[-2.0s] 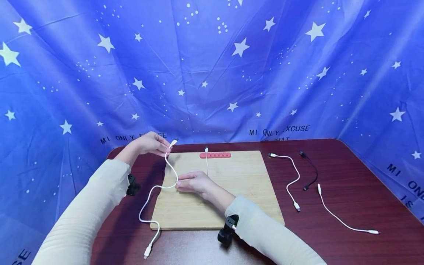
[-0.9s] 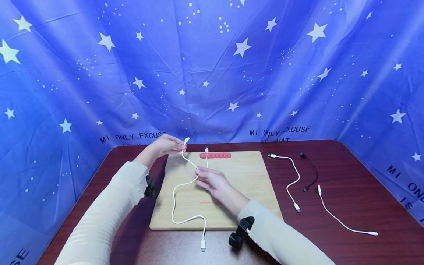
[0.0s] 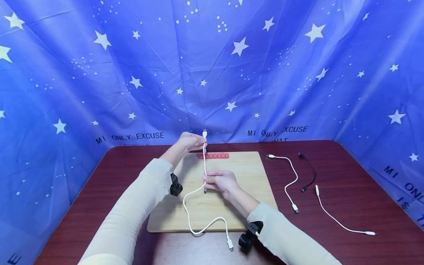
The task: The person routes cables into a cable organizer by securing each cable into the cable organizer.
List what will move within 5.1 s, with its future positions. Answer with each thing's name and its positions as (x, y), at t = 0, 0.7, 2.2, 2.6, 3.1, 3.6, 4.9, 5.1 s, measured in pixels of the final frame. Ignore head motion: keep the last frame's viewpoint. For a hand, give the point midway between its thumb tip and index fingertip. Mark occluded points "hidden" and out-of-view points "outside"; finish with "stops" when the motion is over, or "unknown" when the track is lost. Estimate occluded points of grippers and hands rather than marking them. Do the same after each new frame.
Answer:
long white USB cable: (185, 197) (191, 196) (194, 199) (194, 198) (195, 198) (195, 197) (201, 203) (200, 204)
left hand: (208, 141) (209, 140) (210, 148) stops
right hand: (207, 177) (212, 176) (214, 182) (214, 181) (215, 182) (214, 180) (215, 185) (214, 186)

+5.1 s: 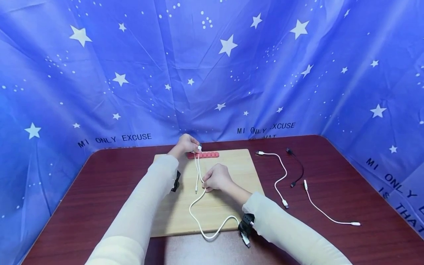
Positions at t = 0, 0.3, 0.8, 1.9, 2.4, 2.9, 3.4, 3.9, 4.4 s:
right hand: (205, 186) (205, 187) (209, 185) (207, 184) (210, 184) (219, 180) (235, 170) (250, 163) (255, 161)

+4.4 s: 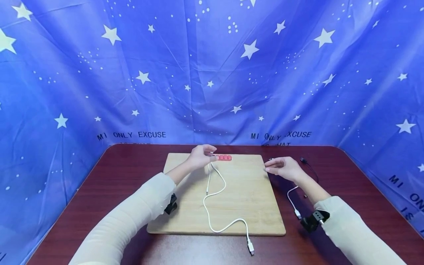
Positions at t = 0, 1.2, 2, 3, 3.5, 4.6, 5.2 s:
medium wavy white USB cable: (295, 188) (299, 185) (300, 186) (293, 192) (290, 194) (276, 191) (276, 189)
left hand: (220, 154) (235, 165) (242, 168) (260, 172) (265, 171) (281, 184) (284, 191)
right hand: (269, 167) (284, 160) (284, 164) (284, 162) (283, 161) (277, 156) (280, 154)

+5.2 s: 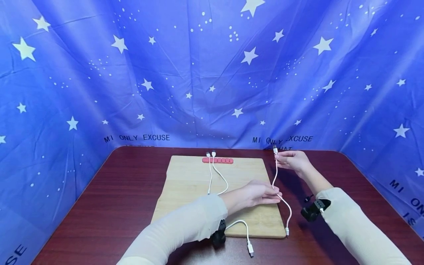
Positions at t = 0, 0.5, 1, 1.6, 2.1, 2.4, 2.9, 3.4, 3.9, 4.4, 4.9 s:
medium wavy white USB cable: (275, 191) (275, 194) (266, 192) (253, 188) (244, 183) (237, 182) (232, 186) (226, 188) (221, 188) stops
left hand: (284, 193) (285, 201) (276, 200) (263, 197) (253, 191) (246, 191) (239, 198) (231, 202) (226, 202) (223, 198) (223, 201)
right hand: (280, 157) (276, 157) (270, 157) (263, 153) (256, 151) (249, 149) (236, 148) (230, 151) (223, 153) (221, 152) (220, 154)

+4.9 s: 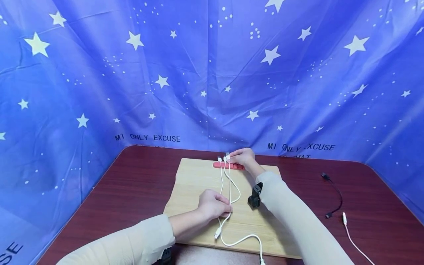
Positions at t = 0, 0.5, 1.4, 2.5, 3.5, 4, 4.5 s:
medium wavy white USB cable: (230, 196) (231, 194) (228, 204) (230, 187) stops
short black USB cable: (341, 195) (341, 195) (341, 195) (341, 195) (341, 195) (341, 195) (347, 207)
left hand: (235, 211) (234, 208) (233, 213) (243, 191) (257, 182) (259, 181) (266, 177)
right hand: (232, 159) (232, 158) (237, 158) (267, 165) (311, 168) (329, 171) (334, 180)

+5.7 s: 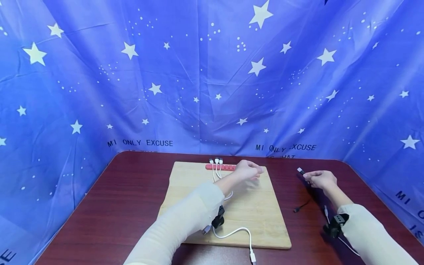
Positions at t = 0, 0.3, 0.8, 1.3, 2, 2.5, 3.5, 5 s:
short black USB cable: (310, 193) (307, 190) (292, 185) (279, 184) (279, 185) (275, 189) (266, 187) (253, 182)
left hand: (267, 171) (271, 173) (276, 175) (281, 179) (283, 191) (278, 206) (265, 204) (251, 196)
right hand: (310, 178) (305, 176) (292, 169) (285, 166) (275, 165) (271, 164) (261, 165) (254, 161)

